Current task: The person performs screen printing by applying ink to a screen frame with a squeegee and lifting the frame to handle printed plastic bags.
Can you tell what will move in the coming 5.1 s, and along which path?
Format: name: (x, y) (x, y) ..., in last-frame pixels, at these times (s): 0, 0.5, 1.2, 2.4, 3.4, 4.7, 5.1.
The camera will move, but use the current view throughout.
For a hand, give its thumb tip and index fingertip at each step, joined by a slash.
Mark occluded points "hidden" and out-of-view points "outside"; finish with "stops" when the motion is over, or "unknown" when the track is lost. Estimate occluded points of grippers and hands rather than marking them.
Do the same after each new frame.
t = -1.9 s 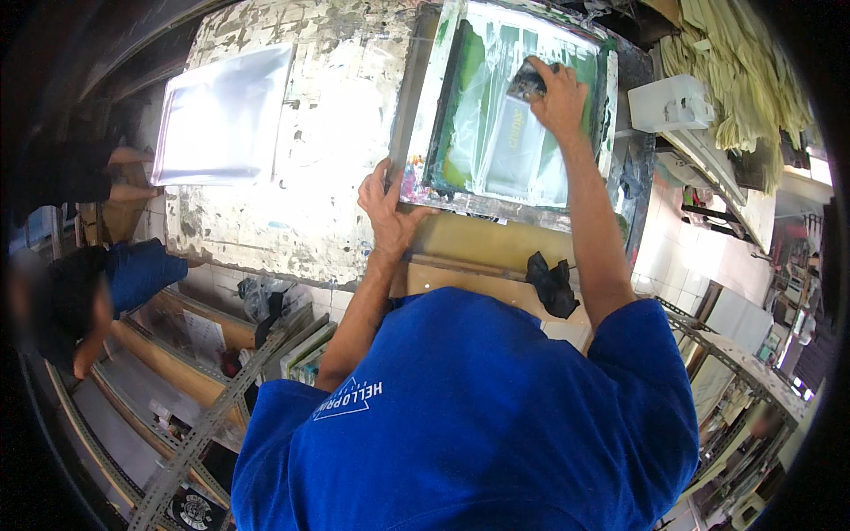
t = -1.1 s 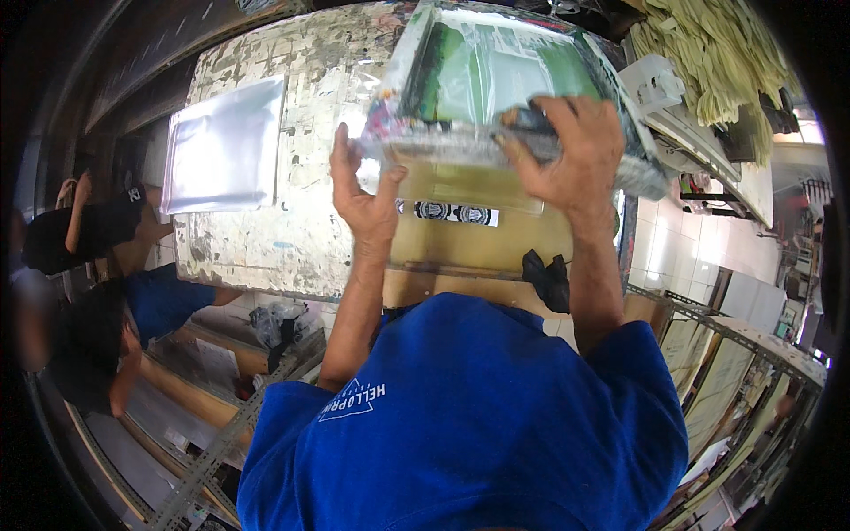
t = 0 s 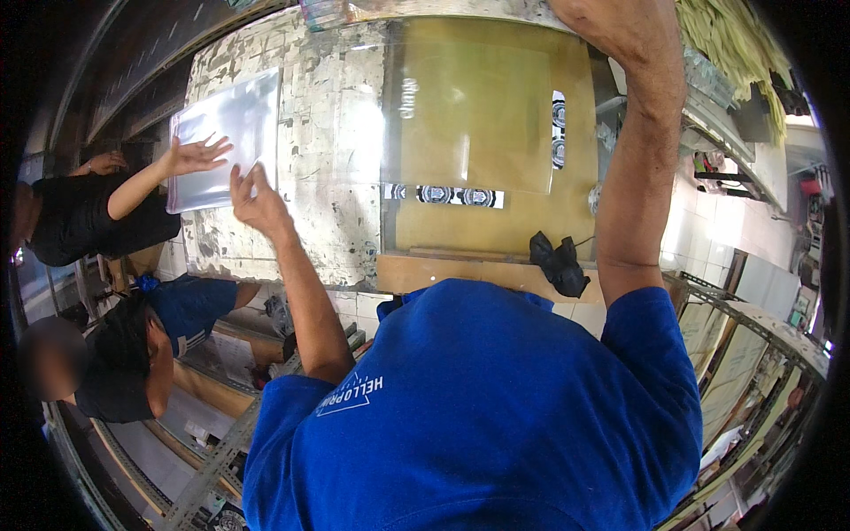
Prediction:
screen printing frame with green mesh: (445, 8) (443, 11) (442, 8) (446, 14) (475, 33) (492, 98) (488, 58)
small dark ink-stained squeegee: hidden hidden hidden hidden (559, 19) (519, 53) (556, 99)
clear plastic bag printed "change": (365, 130) (222, 148) (222, 148) hidden hidden hidden hidden
left hand: (257, 170)/(256, 169) (420, 174)/(416, 156) (443, 170)/(431, 133) (444, 172)/(433, 137) (442, 150)/(397, 104) (439, 206)/(396, 170) (401, 155)/(348, 122)
right hand: outside outside outside outside (522, 20)/outside (520, 55)/(519, 31) (556, 114)/(562, 74)

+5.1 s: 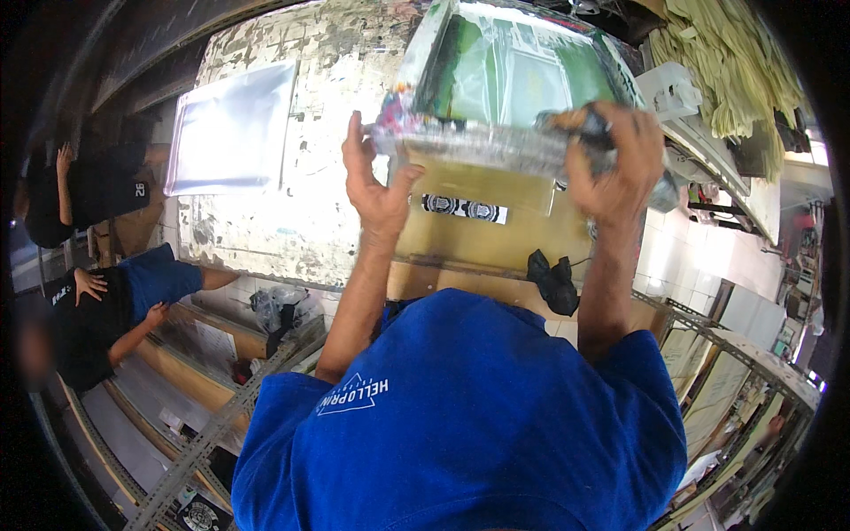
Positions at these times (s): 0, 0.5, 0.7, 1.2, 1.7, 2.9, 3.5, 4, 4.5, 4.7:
screen printing frame with green mesh: (518, 77) (520, 29) (522, 30) (523, 30) (518, 48) (512, 111) (513, 121) (508, 107) stops
small dark ink-stained squeegee: (579, 126) (621, 29) (623, 31) (619, 32) (608, 55) (532, 10) hidden hidden hidden hidden
clear plastic bag printed "change": (475, 186) (470, 133) (468, 134) (465, 135) (372, 142) hidden hidden hidden hidden hidden
left hand: (416, 161)/(368, 121) (367, 160)/(362, 155) (348, 144)/(337, 145) (360, 138)/(360, 138) (254, 172)/(238, 181) (445, 219)/(396, 181) (440, 202)/(389, 170) (406, 220)/(359, 190) (274, 241)/(263, 230) (261, 236)/(256, 225)
right hand: (577, 140)/(589, 103) (632, 37)/(643, 5) (632, 39)/(643, 5) (626, 37)/(640, 5) (610, 64)/(624, 26) (520, 14)/outside (619, 226)/(622, 226) (498, 164)/(502, 147) (293, 154)/(302, 151) (295, 142)/(302, 144)

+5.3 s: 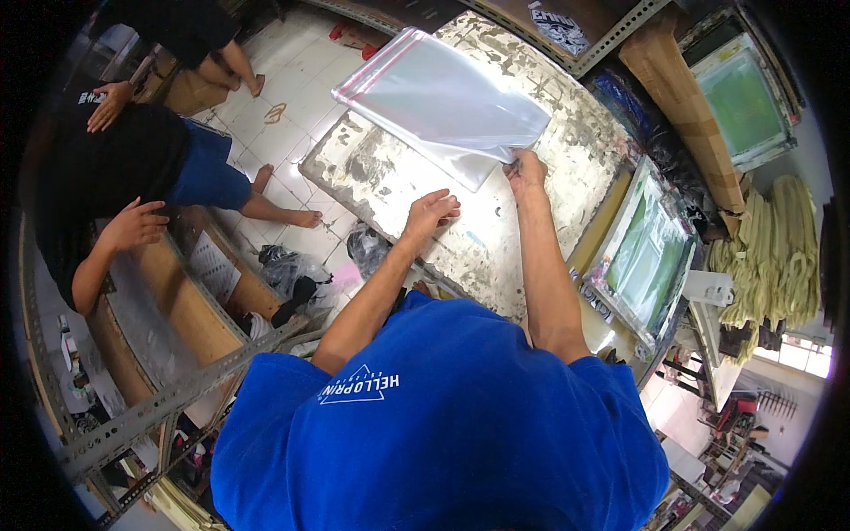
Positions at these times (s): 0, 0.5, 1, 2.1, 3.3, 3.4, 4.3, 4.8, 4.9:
bunch of clear plastic bags with red seal strips: (442, 104) (449, 176) (434, 191) (466, 212) (511, 151) (524, 153) (520, 149) (525, 140) (526, 145)
left hand: (449, 196)/(446, 192) (423, 209)/(420, 198) (402, 216)/(381, 210) (428, 218)/(419, 209) (434, 198)/(433, 193) (440, 200)/(440, 191) (449, 190)/(442, 180) (463, 190)/(450, 174) (464, 190)/(453, 175)
right hand: (512, 150)/(513, 147) (496, 268)/(501, 273) (489, 203)/(510, 198) (494, 224)/(508, 214) (563, 220)/(567, 210) (570, 231)/(579, 219) (558, 226)/(566, 213) stops

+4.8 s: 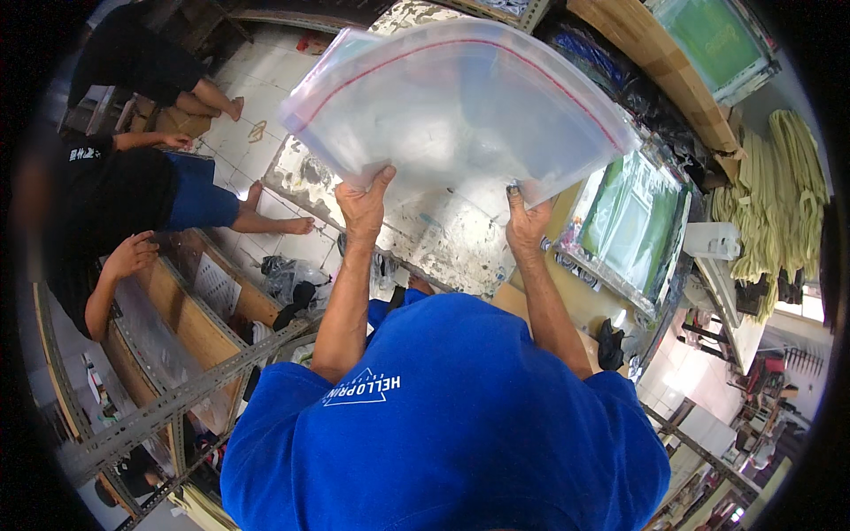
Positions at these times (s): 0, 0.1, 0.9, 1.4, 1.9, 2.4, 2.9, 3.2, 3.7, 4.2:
bunch of clear plastic bags with red seal strips: (454, 109) (455, 113) (442, 184) (442, 189) (439, 191) (443, 184) (446, 184) (452, 180) (481, 151) (479, 154)
left hand: (396, 172)/(384, 160) (396, 172)/(385, 160) (409, 198)/(403, 201) (405, 197)/(407, 200) (322, 138)/(343, 155) (383, 102)/(375, 118) (408, 119)/(402, 117) (401, 120)/(407, 111) (390, 145)/(387, 131) (391, 152)/(389, 145)
right hand: (507, 189)/(514, 179) (509, 190)/(517, 179) (493, 166)/(511, 154) (487, 255)/(477, 257) (482, 262)/(484, 257) (485, 259)/(492, 261) (502, 237)/(510, 231) (519, 231)/(538, 220) (528, 234)/(558, 232) (518, 235)/(530, 231)

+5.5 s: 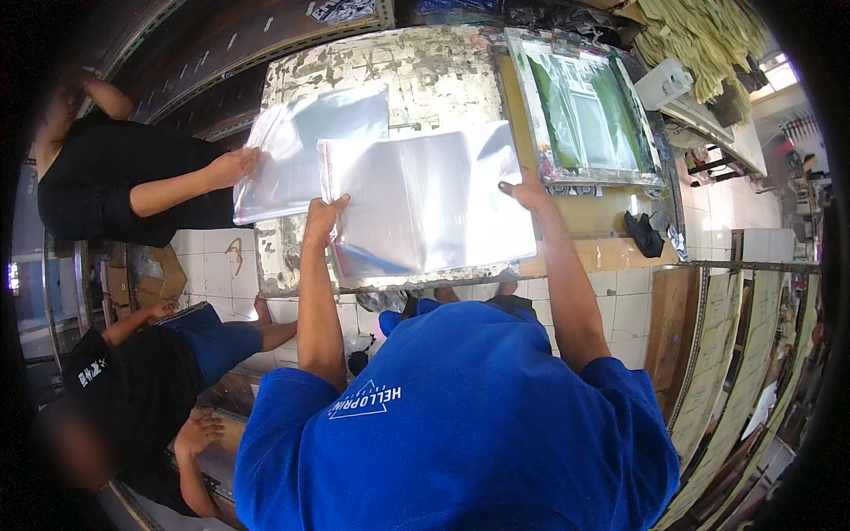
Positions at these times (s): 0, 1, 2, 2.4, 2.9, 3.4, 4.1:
bunch of clear plastic bags with red seal strips: (425, 202) (427, 204) (425, 203) (424, 194) (439, 220) (450, 228) (458, 220)
left hand: (346, 194)/(341, 207) (348, 195)/(338, 205) (349, 202)/(332, 200) (347, 206)/(345, 199) (357, 251)/(353, 248) (361, 269)/(356, 268) (369, 262)/(365, 261)
right hand: (500, 184)/(508, 168) (527, 251)/(529, 219) (519, 224)/(524, 220) (531, 211)/(529, 200) (534, 212)/(536, 182) (540, 209)/(546, 169) (549, 200)/(553, 157)

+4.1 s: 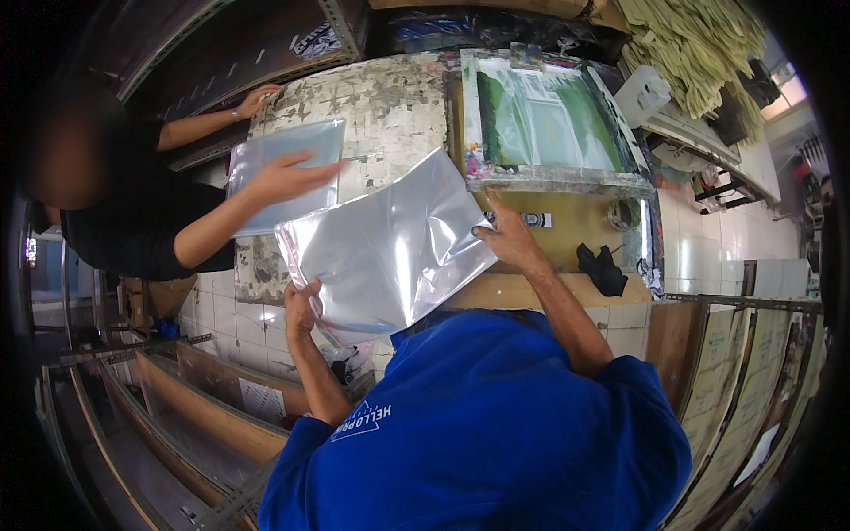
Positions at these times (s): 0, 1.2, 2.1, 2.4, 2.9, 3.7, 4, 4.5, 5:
bunch of clear plastic bags with red seal strips: (388, 248) (495, 176) (494, 179) (503, 179) (519, 168) (509, 172) (508, 177) (507, 182) (489, 185)
left hand: (316, 281)/(315, 279) (427, 120)/(453, 125) (406, 149)/(393, 145) (412, 135)/(406, 114) (436, 111)/(457, 113) (445, 116)/(465, 124) (446, 121)/(468, 123) (447, 123)/(472, 130) (377, 142)/(381, 144)
right hand: (476, 231)/(487, 186) (567, 186)/(577, 181) (573, 207)/(583, 203) (571, 209)/(581, 201) (567, 216)/(578, 201) (567, 222)/(570, 204) (566, 222)/(570, 203) (566, 222)/(570, 204) (560, 225)/(563, 208)

